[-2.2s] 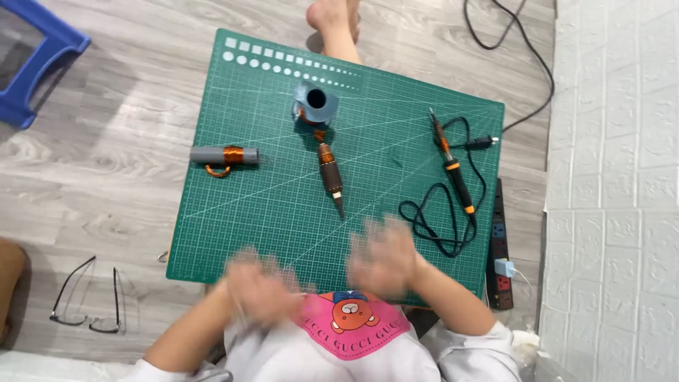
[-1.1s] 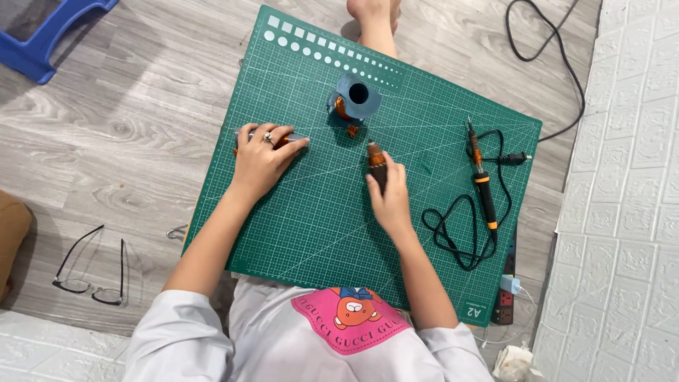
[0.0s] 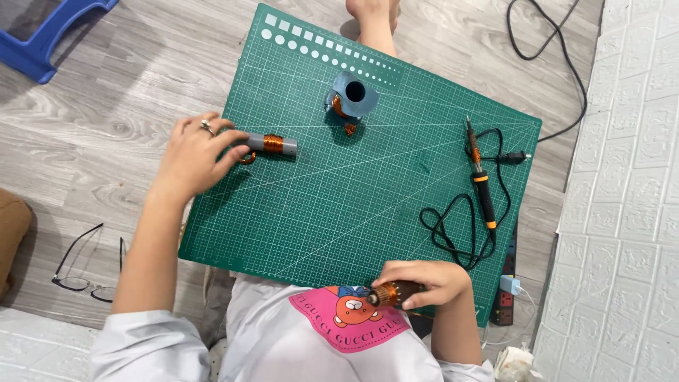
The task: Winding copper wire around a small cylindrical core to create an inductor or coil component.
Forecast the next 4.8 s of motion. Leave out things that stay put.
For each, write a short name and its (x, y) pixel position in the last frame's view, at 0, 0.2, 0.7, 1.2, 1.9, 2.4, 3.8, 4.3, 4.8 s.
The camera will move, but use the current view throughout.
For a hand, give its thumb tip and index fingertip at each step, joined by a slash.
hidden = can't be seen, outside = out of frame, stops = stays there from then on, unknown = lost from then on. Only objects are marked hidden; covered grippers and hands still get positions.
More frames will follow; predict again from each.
copper-wound motor armature: (399, 292) (414, 290) (406, 286) (412, 225) (394, 200) (408, 200) hidden hidden hidden
gray pipe with copper coil and ring: (264, 143) (265, 146) (265, 146) (267, 143) (307, 72) (299, 82) stops
left hand: (244, 148)/(242, 131) (221, 143)/(209, 135) (300, 270)/(300, 259) (263, 179)/(280, 137) (336, 90)/(319, 52) (380, 212)/(370, 179) (185, 230)/(196, 221) (488, 282)/(479, 276) (456, 345)/(469, 322)
right hand: (405, 303)/(375, 287) (420, 302)/(393, 282) (410, 300)/(383, 279) (422, 234)/(399, 210) (399, 204)/(380, 195) (414, 201)/(389, 189) unknown

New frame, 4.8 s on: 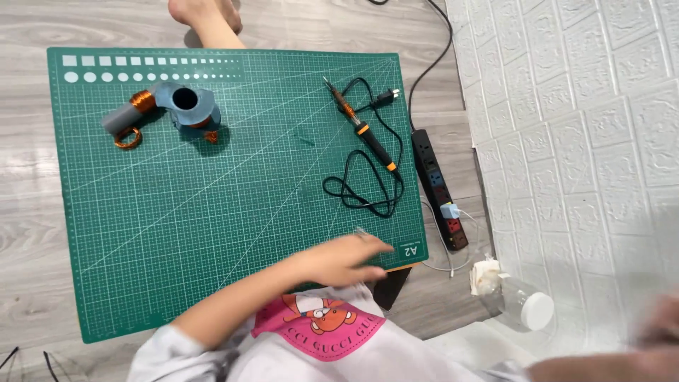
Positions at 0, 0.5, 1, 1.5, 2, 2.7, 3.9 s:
copper-wound motor armature: hidden (299, 196) (253, 168) (260, 176) (259, 175) (252, 172) (212, 165)
left hand: (382, 285)/(393, 258) (292, 214)/(286, 181) (253, 160)/(258, 140) (257, 165)/(265, 149) (261, 168)/(264, 149) (265, 179)/(262, 151) (228, 161)/(220, 148)

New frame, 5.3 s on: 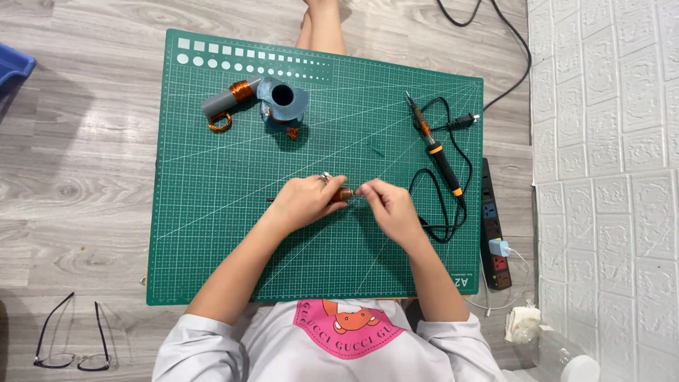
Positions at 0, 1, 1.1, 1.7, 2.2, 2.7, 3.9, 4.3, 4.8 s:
copper-wound motor armature: (324, 195) (321, 191) (321, 189) (315, 179) (311, 179) (302, 171) (320, 195) (328, 204) (317, 186)
left hand: (344, 200)/(341, 175) (338, 192)/(333, 179) (337, 192)/(332, 177) (340, 193)/(333, 173) (333, 180)/(321, 162) (324, 171)/(313, 153) (345, 205)/(338, 183) (350, 210)/(344, 193) (342, 201)/(334, 176)
right hand: (361, 188)/(354, 196) (394, 223)/(390, 230) (390, 230)/(386, 236) (451, 204)/(442, 206) (457, 230)/(452, 231) (504, 277)/(498, 279) (380, 207)/(379, 215) (424, 211)/(418, 217) (442, 230)/(438, 237)

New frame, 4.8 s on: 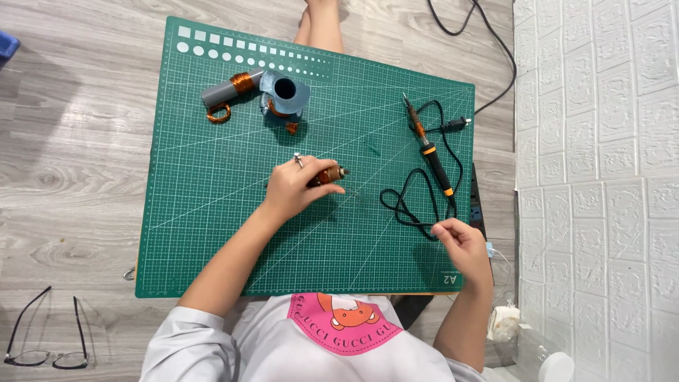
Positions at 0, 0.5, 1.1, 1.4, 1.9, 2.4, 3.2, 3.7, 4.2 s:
copper-wound motor armature: (319, 176) (317, 181) (310, 176) (315, 195) (309, 186) (303, 180) (258, 129) (279, 145) (320, 177)
left hand: (343, 192)/(337, 167) (336, 189)/(332, 170) (327, 192)/(324, 164) (332, 218)/(337, 186) (328, 205)/(323, 179) (322, 204)/(322, 188) (274, 123)/(270, 121) (299, 147)/(291, 139) (337, 185)/(329, 165)
right hand: (437, 225)/(433, 231) (496, 237)/(490, 241) (534, 258)/(531, 259) (566, 259)/(564, 259) (606, 274)/(603, 274) (615, 280)/(610, 280) (565, 316)/(561, 317) (548, 264)/(556, 261) (340, 209)/(339, 183)

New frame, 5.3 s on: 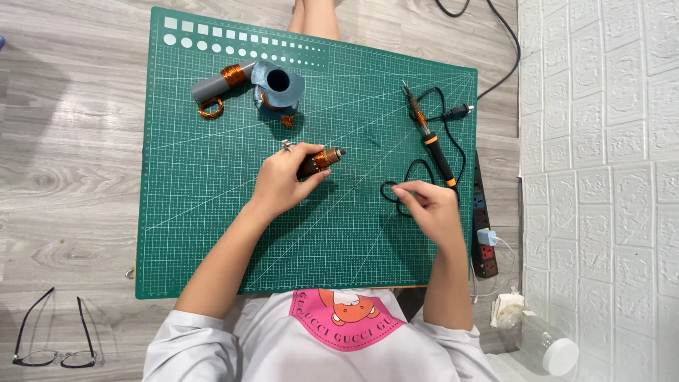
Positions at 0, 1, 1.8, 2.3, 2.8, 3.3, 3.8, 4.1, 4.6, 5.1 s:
copper-wound motor armature: (314, 163) (286, 143) (324, 177) (325, 191) (311, 165) (316, 188) (261, 127) (254, 128) (213, 105) (301, 123)
left hand: (325, 173)/(319, 148) (306, 146)/(297, 126) (336, 184)/(334, 161) (336, 206)/(337, 175) (327, 178)/(321, 146) (334, 207)/(342, 179) (273, 130)/(272, 112) (256, 122)/(259, 104) (213, 95)/(215, 81) unknown
right hand: (398, 188)/(395, 189) (469, 240)/(465, 243) (397, 215)/(391, 176) (363, 178)/(361, 181) (376, 210)/(373, 216) (441, 169)/(436, 172) (475, 247)/(466, 251) (534, 286)/(527, 284) (634, 326)/(621, 314) (629, 280)/(631, 266)

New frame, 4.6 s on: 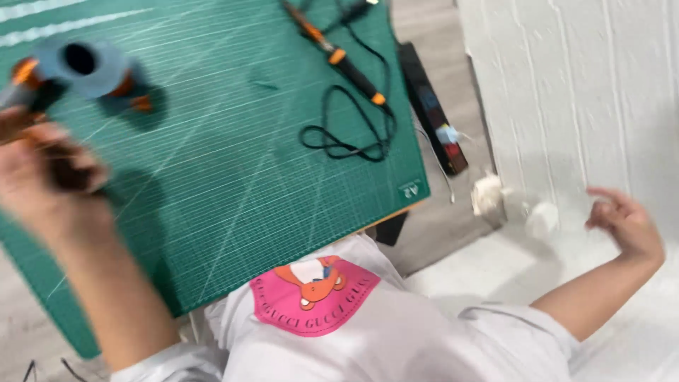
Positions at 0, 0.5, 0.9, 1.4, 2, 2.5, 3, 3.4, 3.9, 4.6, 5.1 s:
copper-wound motor armature: (48, 149) (158, 133) (245, 120) (232, 152) (147, 134) (156, 160) (212, 180) (230, 181) (254, 213) (232, 205) (234, 232)
right hand: (603, 202)/(590, 193) (582, 165)/(582, 150) (285, 116)/(271, 86) (243, 130)/(247, 108) (284, 164)/(296, 177) (467, 190)/(466, 203) (384, 204)/(370, 181) (321, 219)/(302, 236) (308, 181)/(303, 180) (334, 250)/(338, 255) (470, 135)/(460, 139)

